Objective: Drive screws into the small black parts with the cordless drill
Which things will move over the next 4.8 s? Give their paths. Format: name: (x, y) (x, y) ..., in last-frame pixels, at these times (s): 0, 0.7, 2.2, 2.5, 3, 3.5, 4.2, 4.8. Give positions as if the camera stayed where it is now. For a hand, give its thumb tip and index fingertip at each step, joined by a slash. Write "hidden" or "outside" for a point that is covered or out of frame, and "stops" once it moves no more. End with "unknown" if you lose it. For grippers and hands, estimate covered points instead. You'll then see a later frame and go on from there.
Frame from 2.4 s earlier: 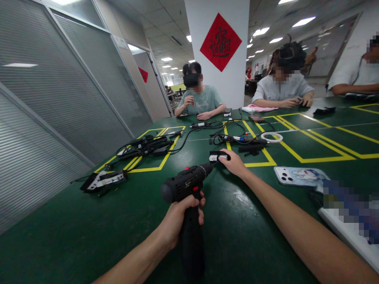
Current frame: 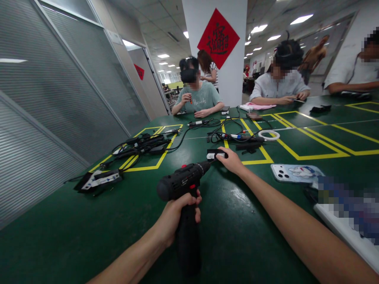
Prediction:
black cordless drill: (184, 198) (184, 198) (184, 198) (184, 198) (184, 197) (179, 198) (210, 227) (217, 229)
left hand: (196, 198)/(201, 194) (196, 198)/(201, 194) (196, 198)/(200, 194) (196, 198)/(201, 195) (196, 197)/(201, 193) (192, 196)/(199, 191) (205, 242)/(211, 215) (209, 226)/(218, 194)
right hand: (219, 156)/(218, 149) (219, 156)/(218, 149) (219, 155)/(218, 149) (219, 156)/(217, 149) (219, 155)/(217, 149) (219, 155)/(218, 149) (234, 144)/(226, 143) (229, 147)/(227, 146)

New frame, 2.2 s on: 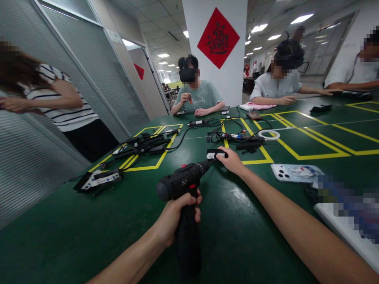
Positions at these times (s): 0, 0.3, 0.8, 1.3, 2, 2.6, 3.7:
black cordless drill: (184, 198) (184, 198) (184, 197) (179, 198) (211, 227) (217, 229) (217, 229)
left hand: (196, 198)/(200, 194) (196, 198)/(201, 195) (196, 197)/(202, 193) (192, 196)/(199, 191) (205, 242)/(211, 215) (210, 226)/(218, 194) (216, 160)/(218, 149)
right hand: (219, 155)/(218, 149) (219, 156)/(218, 148) (219, 155)/(217, 149) (219, 155)/(218, 149) (234, 144)/(226, 143) (229, 147)/(227, 145) (222, 135)/(219, 141)

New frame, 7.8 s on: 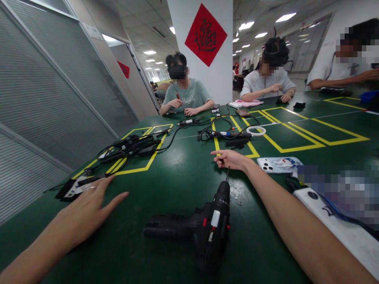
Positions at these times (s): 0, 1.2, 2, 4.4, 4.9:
left hand: (121, 194)/(113, 177) (165, 173)/(166, 167) unknown

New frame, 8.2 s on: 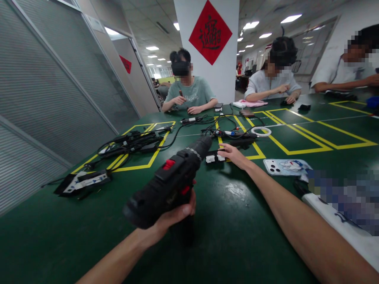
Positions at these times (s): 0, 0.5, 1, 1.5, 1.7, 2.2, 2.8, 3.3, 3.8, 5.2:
black cordless drill: (173, 197) (171, 192) (180, 200) (178, 197) (179, 198) stops
left hand: (194, 206)/(200, 189) (182, 190)/(190, 178) (191, 199)/(199, 186) (190, 195)/(196, 185) (192, 198)/(198, 187) (193, 196)/(198, 188) (193, 195)/(198, 187) (194, 196)/(198, 188) (195, 195)/(199, 188) (196, 194)/(199, 189)

